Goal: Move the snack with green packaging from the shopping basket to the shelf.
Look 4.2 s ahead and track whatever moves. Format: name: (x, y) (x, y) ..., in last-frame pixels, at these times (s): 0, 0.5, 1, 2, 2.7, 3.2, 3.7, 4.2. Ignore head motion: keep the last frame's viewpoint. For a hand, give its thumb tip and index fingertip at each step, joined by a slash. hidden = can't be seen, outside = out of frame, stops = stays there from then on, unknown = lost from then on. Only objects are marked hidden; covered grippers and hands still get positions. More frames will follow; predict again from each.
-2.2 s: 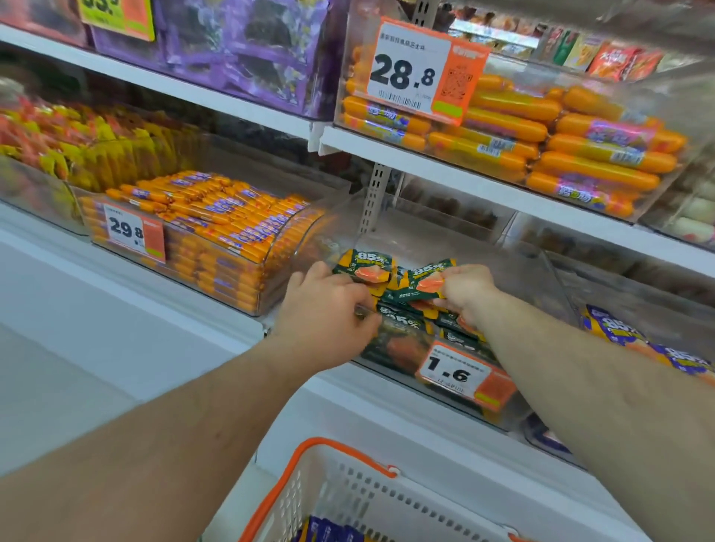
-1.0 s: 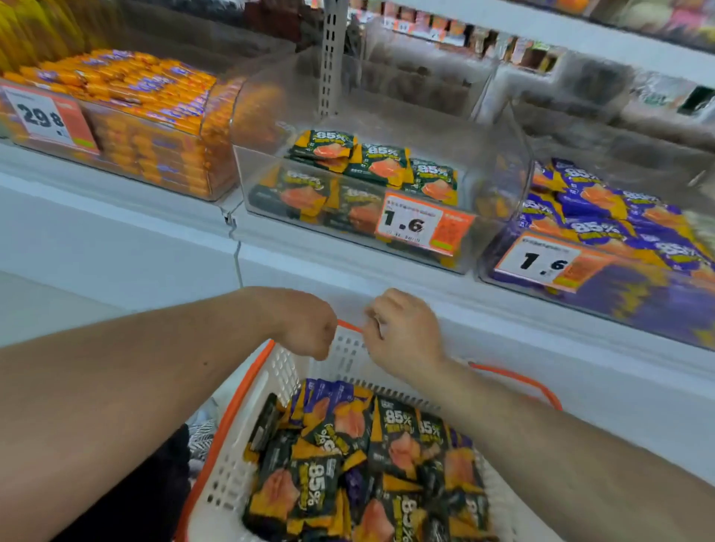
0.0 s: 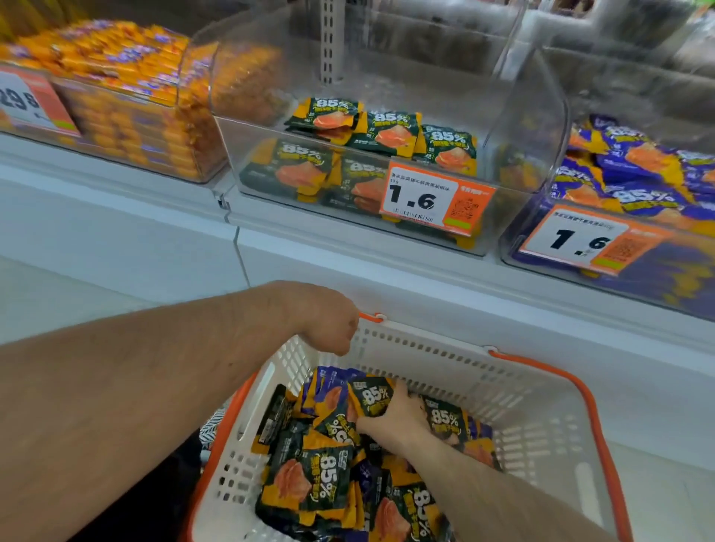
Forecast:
green 85% snack packet: (375, 399) (341, 279) (365, 152) (437, 133) hidden hidden (455, 142) (455, 142)
left hand: (351, 341)/(344, 337) (333, 292)/(334, 282) (330, 135)/(335, 128) (350, 157)/(358, 145) (350, 162)/(359, 148) (367, 195)/(357, 181) (335, 368)/(323, 356) (343, 365)/(339, 351)
right hand: (352, 418)/(396, 380) (332, 342)/(359, 226) (349, 257)/(384, 138) (400, 159)/(440, 158) unknown

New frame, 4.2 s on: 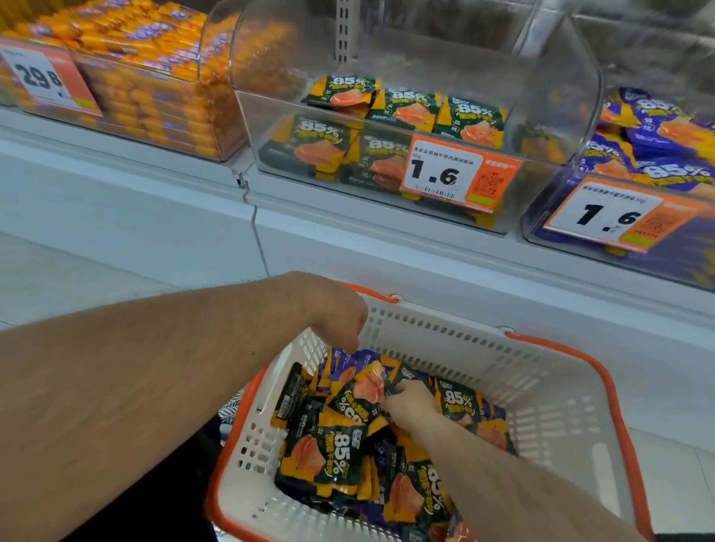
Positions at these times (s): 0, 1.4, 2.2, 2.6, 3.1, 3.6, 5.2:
green 85% snack packet: (362, 396) (380, 72) (307, 121) (310, 136) stops
green 85% snack packet: (290, 393) (290, 393) (290, 393) (290, 393) (294, 393) (315, 422) (386, 154)
left hand: (361, 343)/(357, 331) (260, 89)/(259, 90) (304, 177)/(313, 188) (323, 295)/(305, 300) (331, 314)/(331, 307) (333, 312)/(329, 305) (324, 118)/(314, 97)
right hand: (386, 403)/(387, 397) (400, 82)/(399, 56) (324, 126)/(329, 134) (354, 221)/(350, 208) (301, 391)/(298, 360) (331, 415)/(324, 400) (423, 136)/(427, 136)

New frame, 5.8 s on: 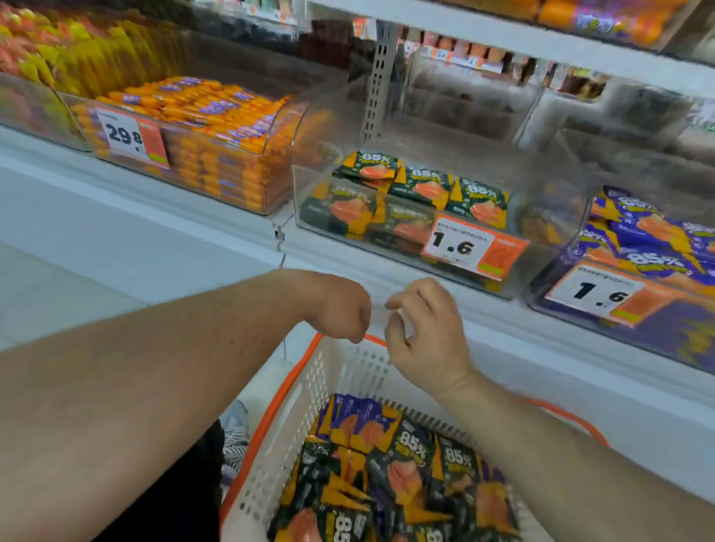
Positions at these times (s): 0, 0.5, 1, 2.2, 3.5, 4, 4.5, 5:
green 85% snack packet: hidden (339, 484) (339, 484) (476, 176) hidden hidden hidden (465, 227)
green 85% snack packet: (324, 525) (324, 525) (324, 525) (324, 525) (324, 525) (324, 525) (335, 474) (377, 278)
right hand: (400, 310)/(393, 304) (358, 513)/(358, 506) (364, 453)/(367, 458) (511, 169)/(512, 157) (467, 201)/(463, 194) (356, 475)/(352, 477) (354, 446)/(349, 454) (388, 240)/(388, 244)

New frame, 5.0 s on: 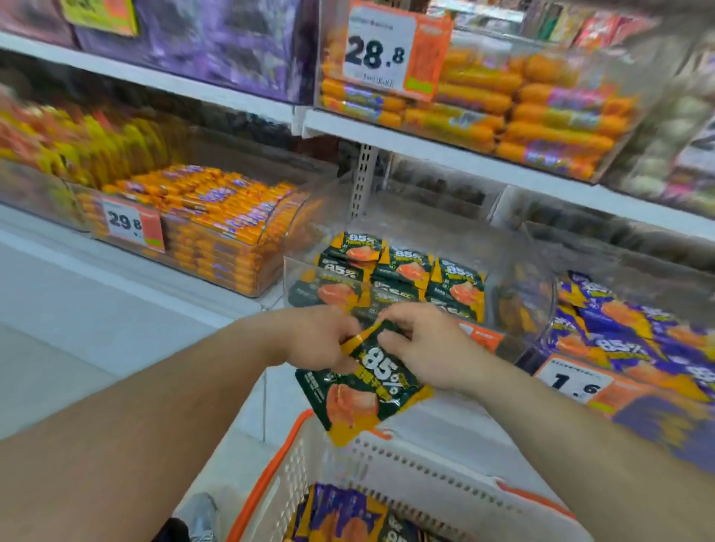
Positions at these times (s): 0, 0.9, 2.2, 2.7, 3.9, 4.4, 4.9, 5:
green 85% snack packet: (363, 382) (383, 228) (359, 244) stops
green 85% snack packet: hidden hidden outside outside (378, 422) (390, 300) (415, 254) (408, 254)
left hand: (351, 367)/(337, 362) (305, 248)/(319, 248) (344, 364)/(340, 361) (327, 468)/(312, 453) (354, 407)/(352, 390) (360, 276)/(361, 284) (353, 282)/(346, 270) (349, 285)/(344, 272)
right hand: (374, 329)/(373, 334) (408, 233)/(401, 223) (368, 240)/(363, 242) (352, 531)/(343, 538) (407, 392)/(394, 400) (421, 331)/(422, 279) (428, 257)/(424, 248) (418, 263)/(417, 257)

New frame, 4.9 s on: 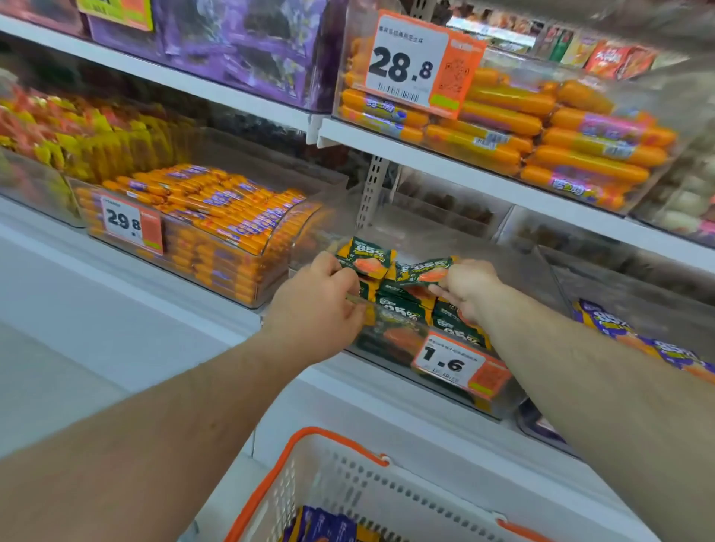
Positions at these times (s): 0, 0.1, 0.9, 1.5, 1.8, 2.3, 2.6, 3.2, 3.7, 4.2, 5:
green 85% snack packet: (425, 274) (416, 274) (406, 274) (411, 277) stops
green 85% snack packet: outside outside outside outside outside outside outside (388, 389) (416, 292) (474, 291) (458, 296)
left hand: (360, 301)/(353, 288) (355, 304)/(351, 289) (357, 313)/(352, 296) (357, 433)/(356, 430) (335, 496)/(315, 487) (342, 496)/(338, 490) (350, 483)/(336, 481) (363, 365)/(367, 357) (361, 257)/(373, 270) (391, 337)/(389, 319) (394, 334)/(390, 324)
right hand: (437, 278)/(434, 268) (426, 282)/(425, 277) (397, 292)/(425, 294) (406, 326)/(411, 330) (367, 527)/outside outside outside (422, 400)/(408, 367) (446, 322)/(442, 292) (477, 296)/(477, 290) (449, 302)/(457, 298)

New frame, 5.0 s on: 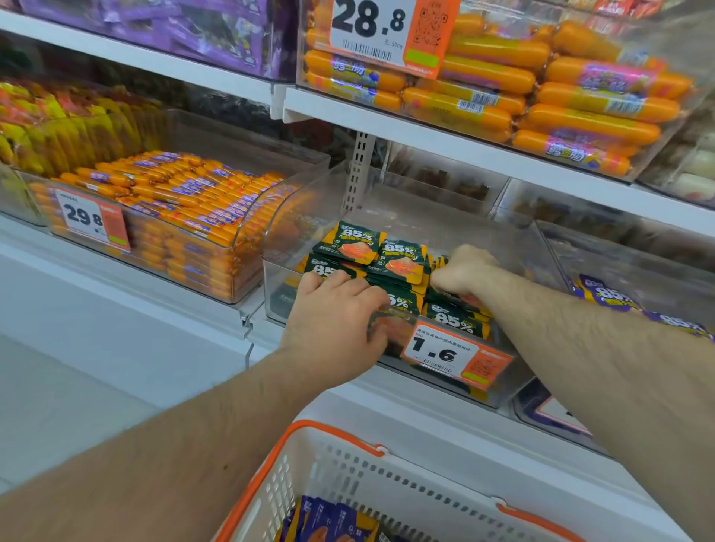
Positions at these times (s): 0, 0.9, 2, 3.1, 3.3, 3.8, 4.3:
green 85% snack packet: (450, 279) hidden (469, 284) stops
green 85% snack packet: outside outside outside outside (421, 508) (377, 284) (319, 268)
left hand: (380, 325)/(377, 314) (375, 330)/(375, 314) (359, 516)/(362, 500) (375, 464)/(373, 417) (366, 431)/(361, 408) (339, 267)/(346, 264) (291, 266)/(298, 269)
right hand: (443, 285)/(451, 281) (389, 271)/(406, 256) (397, 505)/(396, 520) (379, 479)/(371, 473) (390, 408)/(381, 390) (368, 281)/(388, 257) (322, 258)/(334, 266)

